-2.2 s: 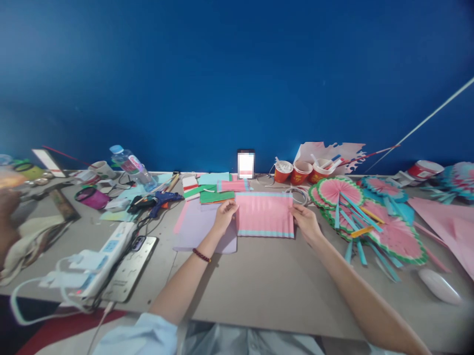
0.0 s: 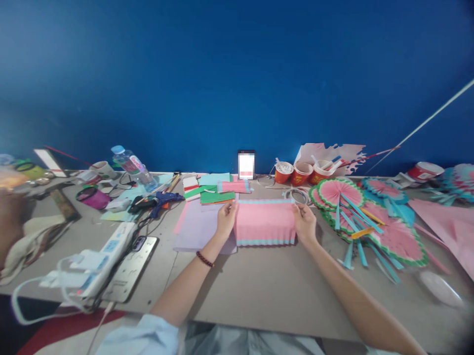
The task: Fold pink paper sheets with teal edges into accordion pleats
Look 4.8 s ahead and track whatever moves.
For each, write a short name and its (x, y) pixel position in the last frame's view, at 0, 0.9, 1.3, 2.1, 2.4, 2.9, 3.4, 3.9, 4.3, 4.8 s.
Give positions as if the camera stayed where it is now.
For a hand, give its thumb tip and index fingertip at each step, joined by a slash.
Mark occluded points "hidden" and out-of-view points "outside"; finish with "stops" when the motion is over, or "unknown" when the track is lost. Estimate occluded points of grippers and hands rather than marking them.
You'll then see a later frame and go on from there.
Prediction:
pleated pink paper sheet with teal edges: (265, 221) (263, 210) (261, 210) (262, 210) (262, 208) (251, 211) (248, 213) (261, 219) (272, 243) (270, 250)
left hand: (236, 202)/(236, 210) (237, 204)/(238, 214) (234, 204)/(237, 210) (234, 203)/(232, 216) (230, 201)/(230, 204) (273, 244)/(274, 227) (258, 229)/(267, 223) (246, 202)/(248, 202) (249, 208)/(249, 208) (249, 217)/(253, 213)
right hand: (294, 205)/(293, 210) (292, 207)/(289, 215) (291, 208)/(288, 215) (291, 208)/(289, 216) (291, 209)/(289, 215) (276, 217)/(277, 221) (280, 216)/(276, 211) (284, 210)/(281, 208) (290, 206)/(286, 207) (284, 215)/(281, 214)

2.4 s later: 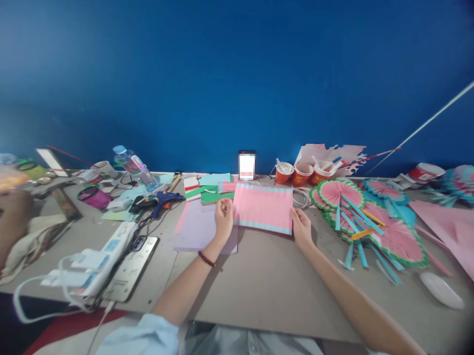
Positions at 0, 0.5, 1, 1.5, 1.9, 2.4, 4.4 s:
pleated pink paper sheet with teal edges: (263, 208) (252, 211) (248, 213) (262, 219) (273, 243) (270, 250) (259, 208)
left hand: (230, 201)/(230, 204) (274, 245)/(274, 227) (258, 229)/(267, 223) (247, 202)/(249, 202) (250, 208)/(250, 208) (250, 217)/(254, 213) (251, 235)/(255, 234)
right hand: (291, 209)/(290, 215) (276, 217)/(278, 221) (281, 216)/(277, 212) (285, 211)/(281, 209) (291, 207)/(286, 207) (285, 215)/(281, 214) unknown

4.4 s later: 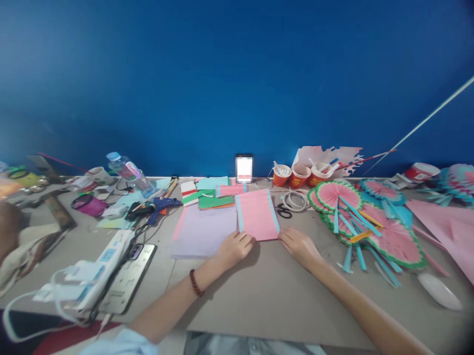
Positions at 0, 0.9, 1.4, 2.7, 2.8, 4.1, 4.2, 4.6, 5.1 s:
left hand: (249, 242)/(253, 241) (245, 233)/(252, 236) (245, 232)/(250, 236) (254, 256)/(256, 236) (255, 255)/(253, 235) (243, 239)/(246, 240) stops

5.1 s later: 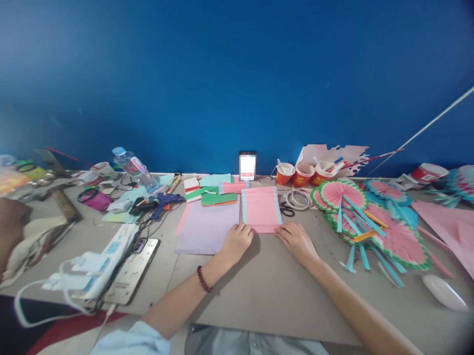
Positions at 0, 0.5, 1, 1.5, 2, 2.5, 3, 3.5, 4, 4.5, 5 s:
pleated pink paper sheet with teal edges: (261, 210) (260, 210) (260, 211) (263, 211) (265, 214) (285, 254) (285, 261) (280, 264) (273, 259) (265, 201) (262, 217)
left hand: (248, 235)/(250, 236) (248, 235)/(250, 237) (251, 238)/(253, 238) (255, 237)/(258, 234) (253, 235)/(254, 238) (255, 243)/(262, 242) (256, 238)/(258, 231) (254, 234)/(254, 236) (247, 231)/(251, 233) (249, 216)/(253, 216) (254, 242)/(256, 243)
right hand: (277, 233)/(276, 231) (279, 233)/(275, 233) (276, 234)/(272, 233) (277, 236)/(273, 235) (276, 240)/(271, 241) (273, 226)/(265, 219) (265, 220)/(266, 221) (271, 216)/(273, 218) (279, 220)/(274, 219) (297, 210)/(291, 210) (284, 241)/(277, 242)

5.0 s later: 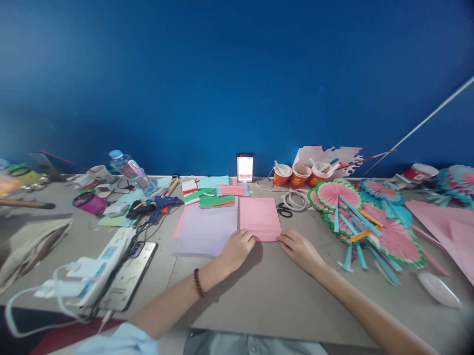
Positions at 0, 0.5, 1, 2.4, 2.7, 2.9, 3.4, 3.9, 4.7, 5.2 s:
left hand: (252, 243)/(254, 244) (265, 237)/(266, 240) (263, 234)/(265, 238) (262, 236)/(264, 239) (250, 236)/(254, 238) (249, 235)/(253, 238) (247, 233)/(250, 239) (249, 234)/(250, 237) (245, 237)/(246, 239) (243, 246)/(246, 248)

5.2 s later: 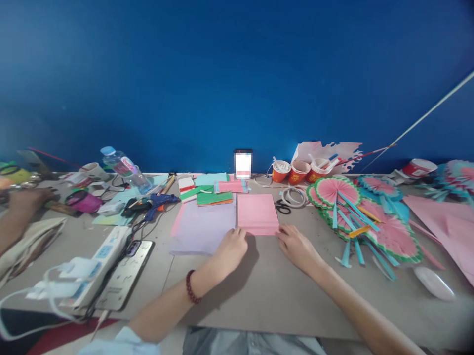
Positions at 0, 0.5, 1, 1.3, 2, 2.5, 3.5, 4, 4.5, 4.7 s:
pleated pink paper sheet with teal edges: (258, 214) (258, 214) (258, 213) (258, 213) (258, 213) (257, 213) (240, 203) (259, 249) (265, 245) (260, 241)
left hand: (241, 244)/(244, 246) (240, 256)/(245, 240) (244, 256)/(245, 238) (248, 253)/(250, 234) (245, 237)/(248, 239) (244, 234)/(245, 238) (231, 213)/(234, 217) (250, 231)/(258, 236) (245, 235)/(247, 236) (240, 219)/(246, 224)
right hand: (283, 239)/(276, 240) (284, 253)/(274, 239) (280, 254)/(275, 238) (280, 253)/(274, 237) (281, 248)/(272, 236) (274, 233)/(273, 237) (258, 227)/(250, 220) (276, 219)/(272, 220) (280, 222)/(279, 224) (279, 215)/(276, 216)

